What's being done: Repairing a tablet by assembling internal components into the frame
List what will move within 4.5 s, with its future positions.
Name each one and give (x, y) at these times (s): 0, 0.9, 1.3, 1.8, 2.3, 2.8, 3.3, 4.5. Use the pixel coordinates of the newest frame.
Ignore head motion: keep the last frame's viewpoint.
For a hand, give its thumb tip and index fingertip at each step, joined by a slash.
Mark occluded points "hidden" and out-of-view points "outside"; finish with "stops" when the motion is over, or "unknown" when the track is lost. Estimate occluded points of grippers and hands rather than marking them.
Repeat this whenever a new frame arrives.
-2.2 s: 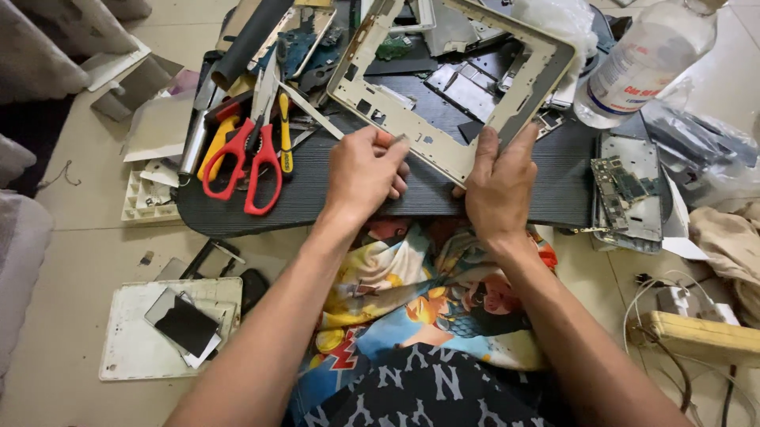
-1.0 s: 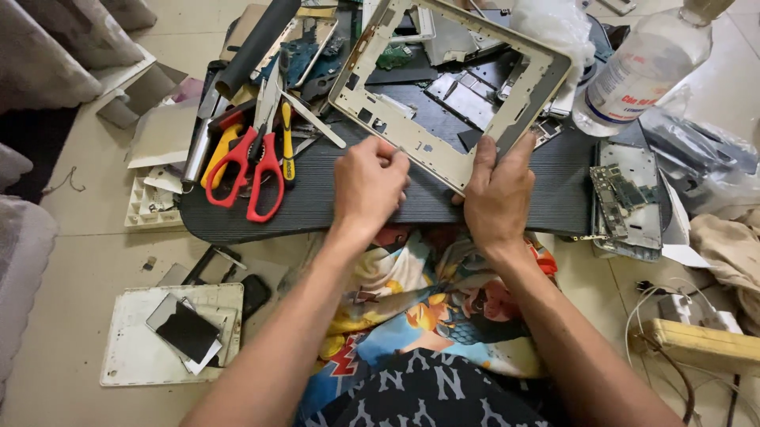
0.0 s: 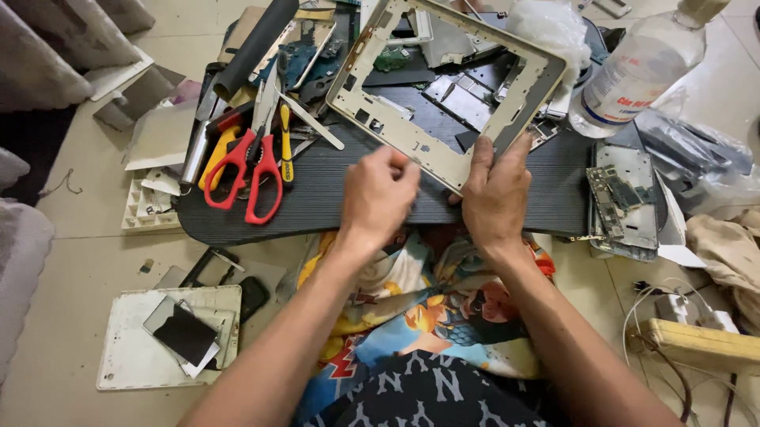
left hand: (418, 169)/(420, 175) (406, 140)/(408, 147) (417, 142)/(416, 148) (407, 130)/(409, 134) (405, 144)/(406, 153) (416, 159)/(414, 168) (421, 163)/(420, 168) (413, 159)/(415, 166)
right hand: (483, 139)/(496, 140) (460, 151)/(486, 152) (463, 151)/(488, 151) (463, 150)/(487, 152) (475, 138)/(493, 144) (495, 134)/(505, 142) stops

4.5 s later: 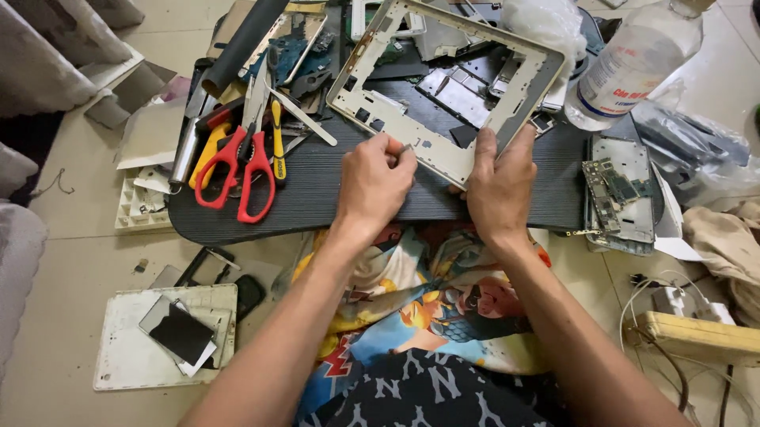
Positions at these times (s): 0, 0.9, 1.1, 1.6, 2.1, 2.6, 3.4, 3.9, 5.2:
white tablet frame: (445, 88) (422, 70) (393, 91) (443, 163) (458, 158) (422, 213) (409, 207) stops
left hand: (409, 155)/(411, 162) (370, 116)/(373, 126) (328, 128)/(328, 134) (382, 136)/(377, 139) (363, 114)/(359, 121) (374, 122)/(367, 130) (409, 133)/(410, 141) (416, 133)/(413, 143) (438, 146)/(436, 158)
right hand: (492, 132)/(499, 139) (438, 146)/(450, 145) (401, 180)/(408, 172) (544, 108)/(515, 121) (536, 163)/(528, 178) (471, 169)/(505, 126) (436, 184)/(456, 149) (438, 183)/(457, 148) (445, 181)/(455, 153)

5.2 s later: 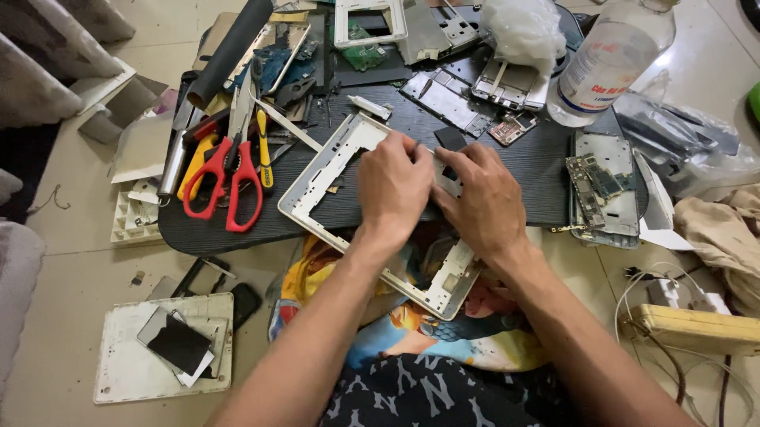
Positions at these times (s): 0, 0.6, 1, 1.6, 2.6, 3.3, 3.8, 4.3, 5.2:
left hand: (421, 149)/(420, 161) (420, 152)/(420, 163) (424, 156)/(422, 167) (411, 149)/(410, 156) (392, 149)/(396, 161) (421, 171)/(429, 180) (421, 170)/(430, 178) (416, 164)/(423, 169) (423, 157)/(422, 163)
right hand: (431, 183)/(440, 155) (429, 187)/(438, 154) (431, 187)/(437, 154) (429, 194)/(438, 139) (433, 189)/(447, 165) (436, 190)/(446, 164) (435, 191)/(447, 165) (435, 188)/(446, 164) (440, 188)/(463, 169)

